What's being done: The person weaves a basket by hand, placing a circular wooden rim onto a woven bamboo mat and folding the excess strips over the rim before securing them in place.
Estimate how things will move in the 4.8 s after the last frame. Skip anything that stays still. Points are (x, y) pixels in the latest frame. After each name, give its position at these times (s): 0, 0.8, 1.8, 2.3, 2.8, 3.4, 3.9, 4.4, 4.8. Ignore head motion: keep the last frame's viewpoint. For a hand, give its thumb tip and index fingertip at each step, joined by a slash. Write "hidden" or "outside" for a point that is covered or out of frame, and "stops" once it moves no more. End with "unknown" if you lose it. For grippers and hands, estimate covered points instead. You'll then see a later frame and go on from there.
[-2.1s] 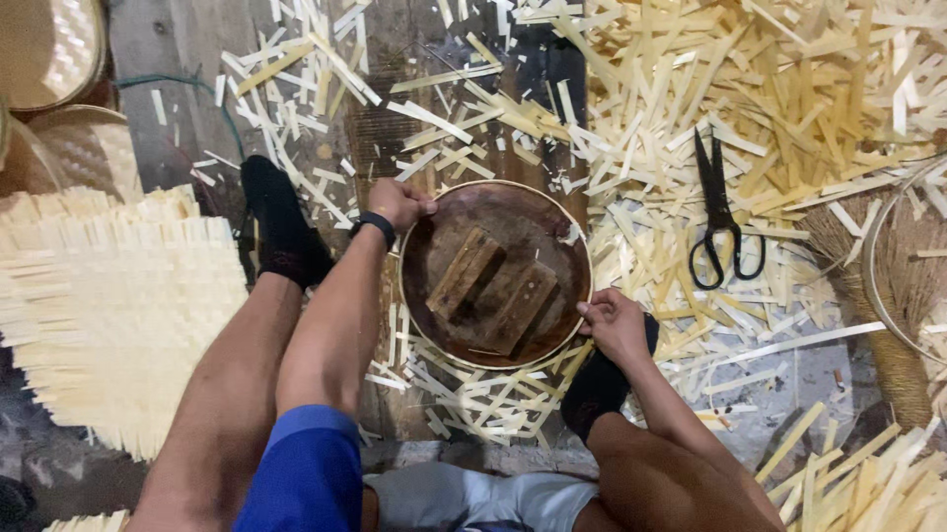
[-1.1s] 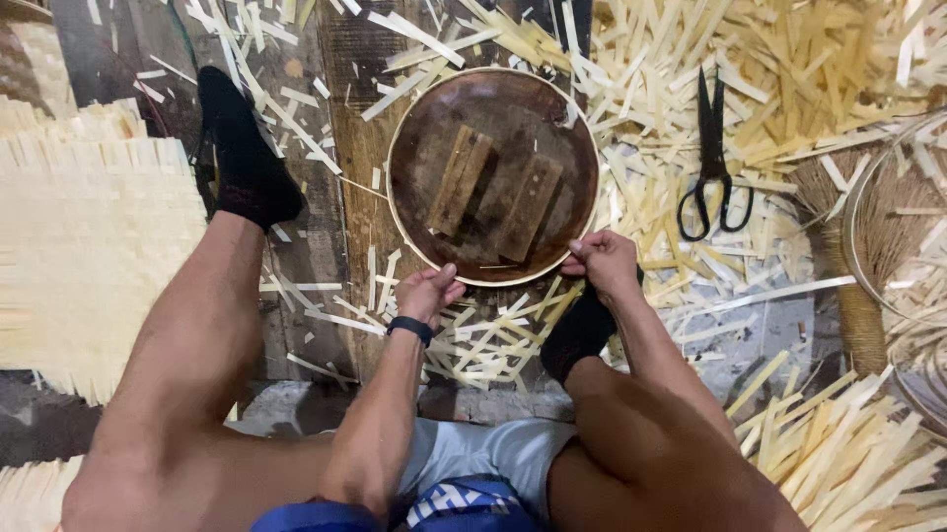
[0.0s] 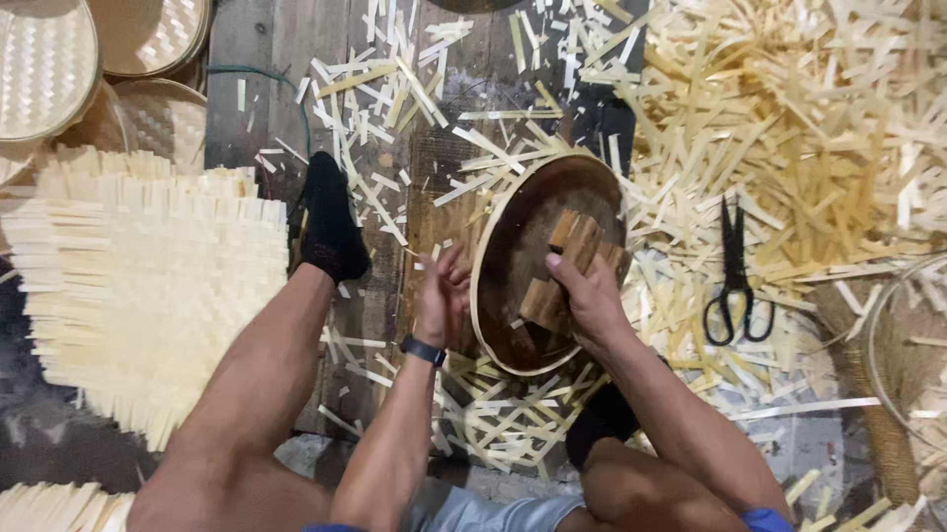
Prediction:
round dark wooden mold: (553, 263) (777, 327) (622, 250) (556, 297) (537, 298) (537, 298) hidden hidden hidden
round woven bamboo tray: (533, 266) (464, 186) outside stops
square woven bamboo mat: (155, 296) (155, 296) (155, 296) (155, 296) (184, 353) (201, 355) (486, 210) (560, 262) (555, 261)
left hand: (442, 258)/(461, 244) (410, 250)/(417, 245) (438, 290)/(452, 270) (333, 358)/(339, 336) (322, 360)/(261, 325) (205, 355)/(196, 360) (460, 373)/(457, 371) (515, 314)/(473, 273) (529, 356)/(537, 300)
right hand: (550, 260)/(556, 245) (797, 348)/(790, 286) (685, 251)/(653, 243) (651, 309)/(613, 339) (641, 321)/(621, 352) (628, 337)/(612, 355) (719, 325)/(656, 315) (659, 321)/(663, 313) (654, 318)/(658, 316)

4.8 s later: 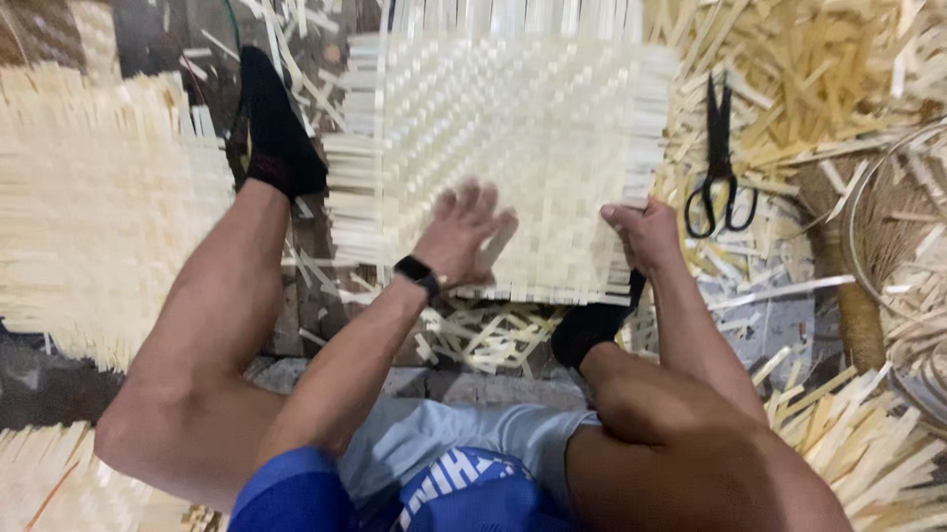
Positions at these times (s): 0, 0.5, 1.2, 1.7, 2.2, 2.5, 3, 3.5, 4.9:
thin bamboo hoop: hidden hidden outside outside (648, 76) (582, 143) (551, 160) (521, 175) (544, 178)
left hand: (481, 260)/(486, 200) (490, 260)/(523, 220) (490, 277)/(517, 219) (560, 261)/(577, 177) (371, 55)/(426, 62) (347, 83)/(372, 131) (360, 122)/(377, 151) (418, 173)/(409, 155) (442, 182)/(434, 177)
right hand: (606, 213)/(610, 211) (614, 209)/(619, 205) (834, 260)/(886, 254) (927, 285)/outside outside/(912, 63) (892, 63)/(851, 136) (803, 124)/(755, 184) (628, 174)/(636, 154) (638, 175)/(645, 171)

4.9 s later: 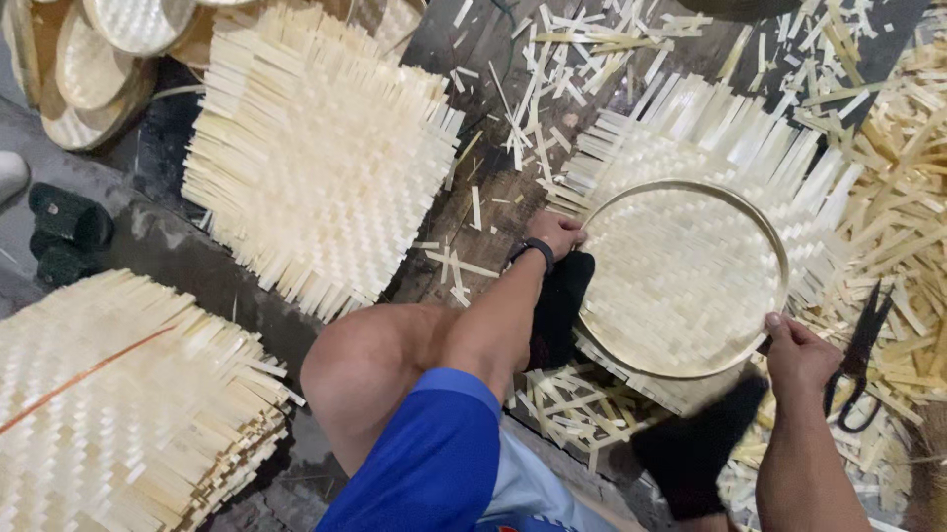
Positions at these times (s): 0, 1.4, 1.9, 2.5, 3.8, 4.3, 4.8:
round dark wooden mold: hidden hidden hidden hidden hidden (743, 252) (716, 260)
square woven bamboo mat: (695, 244) (695, 277) (681, 277) (695, 271) (673, 283) (724, 271) (704, 276)
left hand: (583, 237)/(576, 229) (720, 203)/(694, 213) (703, 194)/(676, 200) (640, 187)/(619, 201) (599, 194)/(588, 201) (600, 169)/(615, 191) (681, 287)/(673, 218)
right hand: (771, 318)/(778, 317) (754, 220)/(748, 232) (780, 254)/(755, 278) (671, 301)/(697, 280) (754, 318)/(758, 335) (864, 324)/(838, 303) (867, 296)/(871, 292)

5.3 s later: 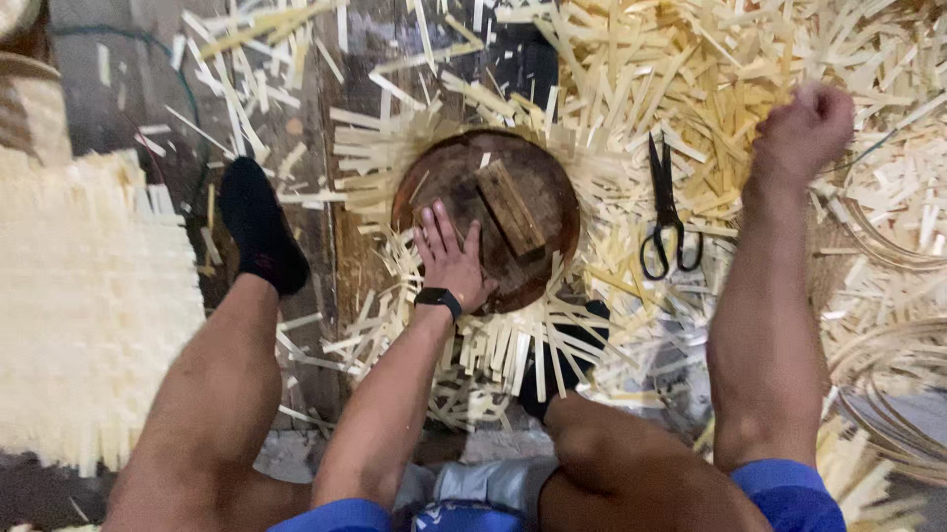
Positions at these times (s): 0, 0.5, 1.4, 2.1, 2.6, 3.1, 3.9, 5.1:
long bamboo strip: hidden (466, 277) (517, 235) (613, 202) (593, 188) (511, 224) (484, 306) (747, 232)
long bamboo strip: hidden hidden hidden hidden hidden (287, 227) (399, 168) (569, 157)
left hand: (495, 282)/(470, 217) (484, 273)/(466, 220) (490, 283)/(468, 224) (300, 314)/(298, 316) (356, 319)/(335, 324) (294, 299)/(295, 300) (441, 252)/(413, 221) (614, 254)/(606, 240)
right hand: (775, 92)/(765, 100) (567, 328)/(586, 314) (612, 314)/(627, 308) (560, 273)/(561, 278) (555, 280)/(546, 268) (558, 327)/(545, 330) (556, 351)/(566, 339) (721, 368)/(726, 366)

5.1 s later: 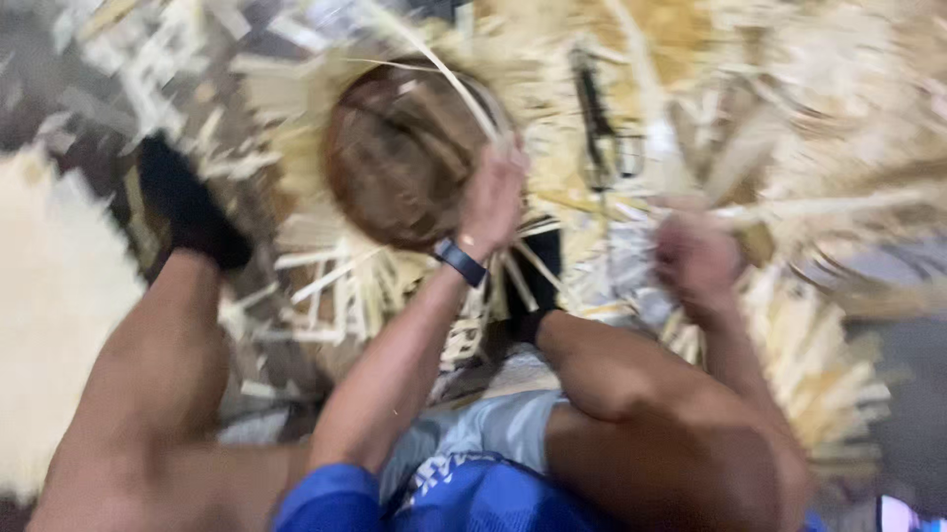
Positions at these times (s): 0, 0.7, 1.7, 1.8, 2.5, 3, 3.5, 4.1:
round dark wooden mold: (422, 154) (422, 154) (401, 158) (404, 156) (412, 162) (414, 171) (413, 181) (402, 185)
square woven bamboo mat: (414, 170) (414, 170) (398, 171) (395, 167) (396, 152) (397, 166) (400, 174) (387, 166)
black scissors: (599, 126) (599, 126) (603, 160) (599, 164) (498, 95) (491, 99) (497, 119) (496, 131)
left hand: (516, 159)/(510, 148) (491, 146)/(474, 118) (458, 156)/(377, 116) (457, 178)/(401, 113) (458, 203)/(442, 126) (424, 212)/(452, 157) (416, 222)/(452, 184) (463, 155)/(360, 166)
right hand: (659, 251)/(664, 248) (717, 473)/(754, 490) (590, 197)/(606, 200) (584, 194)/(610, 198) (526, 124)/(556, 107) (526, 137)/(547, 116) (521, 141)/(548, 131) (529, 144)/(549, 150)

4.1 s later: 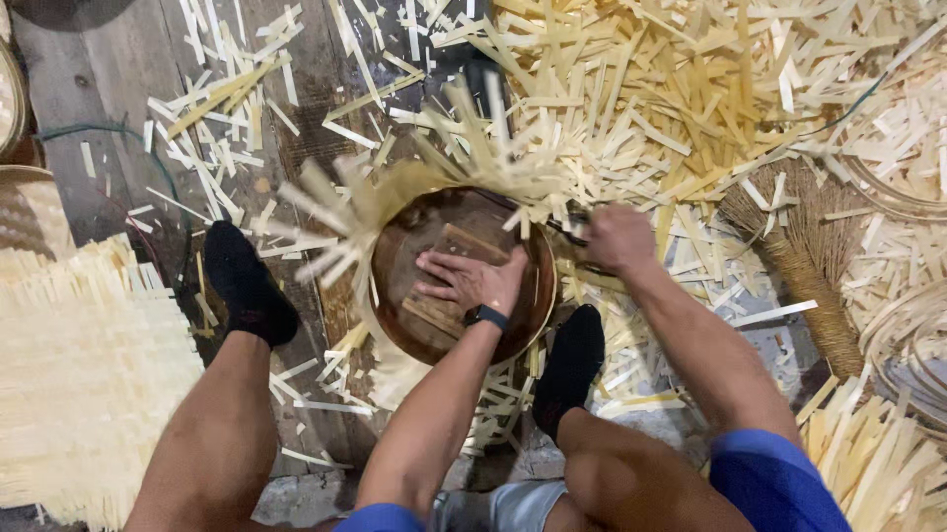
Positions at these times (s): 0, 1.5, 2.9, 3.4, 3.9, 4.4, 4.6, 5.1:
round dark wooden mold: (462, 276) (459, 276) (454, 280) (451, 287) (450, 292) (449, 292) (452, 294) (453, 300)
square woven bamboo mat: (450, 262) (459, 276) (454, 280) (451, 287) (450, 292) (449, 292) (452, 294) (453, 300)
thin bamboo hoop: hidden (459, 277) (453, 282) (452, 288) (451, 293) (449, 294) (452, 296) (454, 302)
black scissors: (555, 225) (572, 224) (572, 225) (570, 235) (565, 239) (580, 229) (530, 237) (528, 236)
left hand: (522, 250)/(423, 255) (480, 316)/(480, 256) (472, 328)/(459, 286) (499, 280)/(410, 262) (505, 309)/(429, 253) (498, 333)/(443, 253) (497, 336)/(448, 256) (486, 358)/(469, 270)
right hand: (586, 235)/(606, 243) (594, 240)/(617, 237) (592, 242)/(610, 239) (577, 258)/(615, 249) (577, 268)/(605, 248) (593, 260)/(622, 246) (557, 257)/(578, 235) (560, 258)/(583, 240)

